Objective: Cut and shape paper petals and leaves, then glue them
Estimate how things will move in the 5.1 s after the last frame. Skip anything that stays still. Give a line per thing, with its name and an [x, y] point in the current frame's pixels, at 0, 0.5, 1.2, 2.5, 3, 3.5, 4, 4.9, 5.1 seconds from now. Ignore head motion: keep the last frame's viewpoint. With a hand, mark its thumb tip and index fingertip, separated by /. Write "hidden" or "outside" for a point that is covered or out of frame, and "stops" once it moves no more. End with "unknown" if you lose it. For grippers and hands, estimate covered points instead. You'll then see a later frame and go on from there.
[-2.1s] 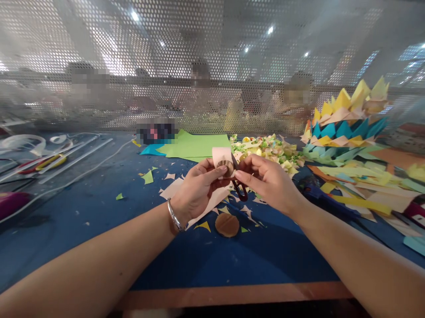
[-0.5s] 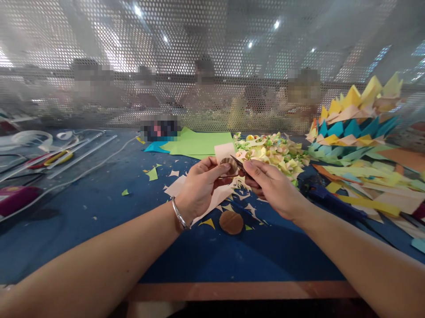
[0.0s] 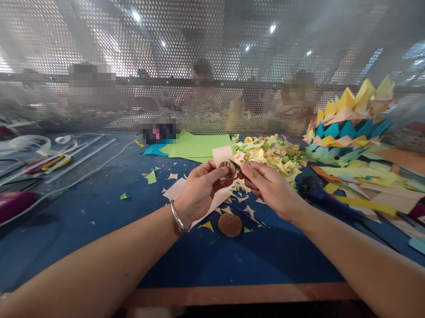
pale pink paper strip: [221, 192] [221, 194] [222, 193] [223, 159] [226, 156] [229, 158] [230, 158] [233, 158] [234, 158]

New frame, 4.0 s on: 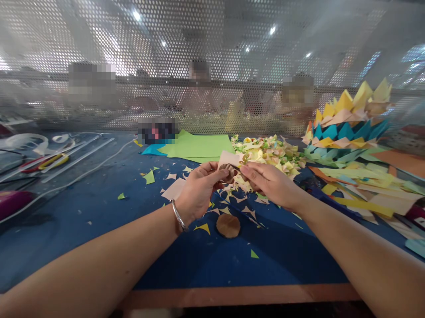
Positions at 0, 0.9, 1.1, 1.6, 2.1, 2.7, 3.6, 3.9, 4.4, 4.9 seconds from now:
pale pink paper strip: [229, 159] [232, 158] [233, 159] [234, 159] [234, 160] [235, 161] [236, 162] stops
left hand: [232, 170]/[229, 171] [233, 171]/[229, 172] [232, 172]/[229, 172] [232, 171]/[228, 172] [231, 172]/[228, 173] [228, 172]/[226, 175] [229, 175]/[225, 177] [230, 177]/[226, 178] [231, 180]/[228, 182] [231, 181]/[228, 183]
right hand: [239, 166]/[253, 183] [240, 167]/[252, 184] [239, 168]/[253, 184] [239, 168]/[251, 183] [238, 168]/[251, 184] [238, 171]/[254, 183] [240, 173]/[251, 183] [239, 175]/[249, 183] stops

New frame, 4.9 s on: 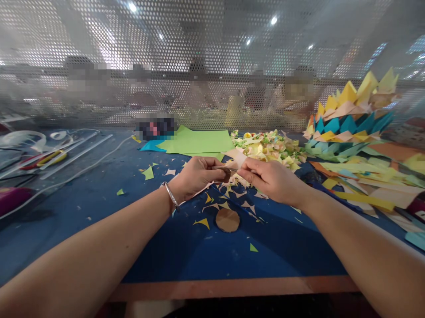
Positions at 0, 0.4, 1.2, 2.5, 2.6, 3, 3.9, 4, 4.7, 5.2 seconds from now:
small dark scissors: [235, 170] [236, 168] [247, 163] [239, 166] stops
small cardboard disc: [223, 174] [222, 172] [228, 167] [228, 168] stops
left hand: [230, 176]/[227, 178] [229, 173]/[227, 174] [239, 168]/[233, 174] [238, 170]/[237, 176] [238, 171]/[237, 178] [241, 174]/[237, 177] [237, 173]/[236, 177] [238, 174]/[235, 178] [239, 174]/[231, 185] [237, 179]/[236, 182]
right hand: [237, 172]/[249, 179] [238, 172]/[250, 179] [234, 173]/[241, 174] [237, 167]/[246, 180] [236, 169]/[247, 180] [236, 171]/[248, 182] [237, 168]/[255, 181] stops

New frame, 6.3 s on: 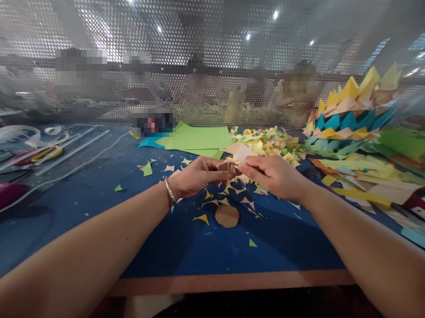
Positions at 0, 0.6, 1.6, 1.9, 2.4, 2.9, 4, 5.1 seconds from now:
small dark scissors: [237, 165] [237, 166] [236, 165] [236, 166] [237, 166] [236, 166] [250, 155] [261, 140]
small cardboard disc: [226, 169] [227, 170] [227, 170] [227, 171] [227, 171] [228, 171] [234, 164] [210, 149]
pale pink paper strip: [240, 152] [240, 153] [237, 152] [237, 153] [238, 153] [238, 156] [231, 153] [234, 184]
left hand: [238, 178]/[225, 186] [239, 179]/[226, 187] [237, 180]/[231, 185] [238, 181]/[229, 186] [237, 180]/[234, 185] [237, 183]/[232, 188] [240, 164]/[235, 168] [214, 149]/[209, 153]
right hand: [239, 168]/[259, 178] [239, 169]/[258, 179] [238, 169]/[258, 178] [238, 169]/[258, 178] [238, 169]/[259, 178] [236, 168]/[255, 179] [235, 164]/[241, 166] [261, 141]/[255, 152]

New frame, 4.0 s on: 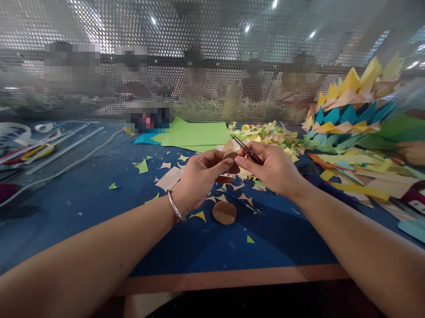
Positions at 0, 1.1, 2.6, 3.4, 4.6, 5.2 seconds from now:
small dark scissors: [247, 150] [258, 134] [241, 155] stops
small cardboard disc: [231, 160] [206, 145] [228, 158] stops
pale pink paper strip: [227, 148] [231, 180] stops
left hand: [237, 159]/[233, 164] [210, 145]/[205, 149] [233, 158]/[229, 163] [232, 158]/[226, 160] [231, 160]/[231, 163] [232, 162]/[230, 165]
right hand: [232, 160]/[239, 163] [259, 135]/[252, 148] [238, 160]/[257, 172] [240, 156]/[257, 173] [238, 161]/[257, 173] [238, 160]/[258, 172]

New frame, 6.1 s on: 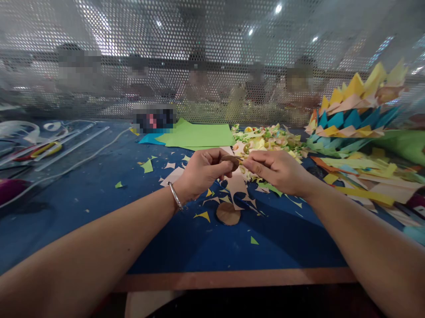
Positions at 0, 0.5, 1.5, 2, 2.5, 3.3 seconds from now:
small dark scissors: [242, 159] [242, 159] [245, 161] [247, 160] [246, 166] [246, 168]
small cardboard disc: [230, 163] [231, 163] [230, 170] [224, 194] [221, 199] hidden
left hand: [236, 166]/[234, 169] [237, 166]/[236, 170] [232, 178]/[233, 180] [224, 186]/[222, 185] [220, 196]/[220, 193] [237, 226]/[229, 210]
right hand: [243, 163]/[259, 175] [243, 163]/[260, 176] [241, 166]/[257, 177] [240, 166]/[256, 172] [239, 171]/[257, 175] [240, 174]/[256, 176]

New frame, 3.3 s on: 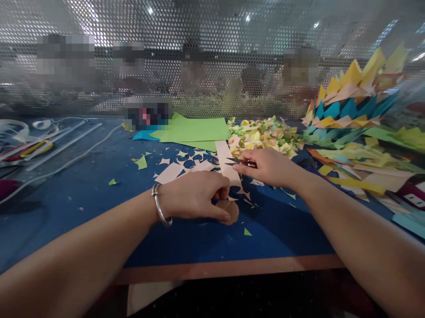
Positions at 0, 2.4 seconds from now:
small dark scissors: [240, 162] [244, 175]
left hand: [230, 219]/[223, 204] [184, 123]/[185, 126]
right hand: [234, 167]/[250, 170] [240, 180]/[252, 179]

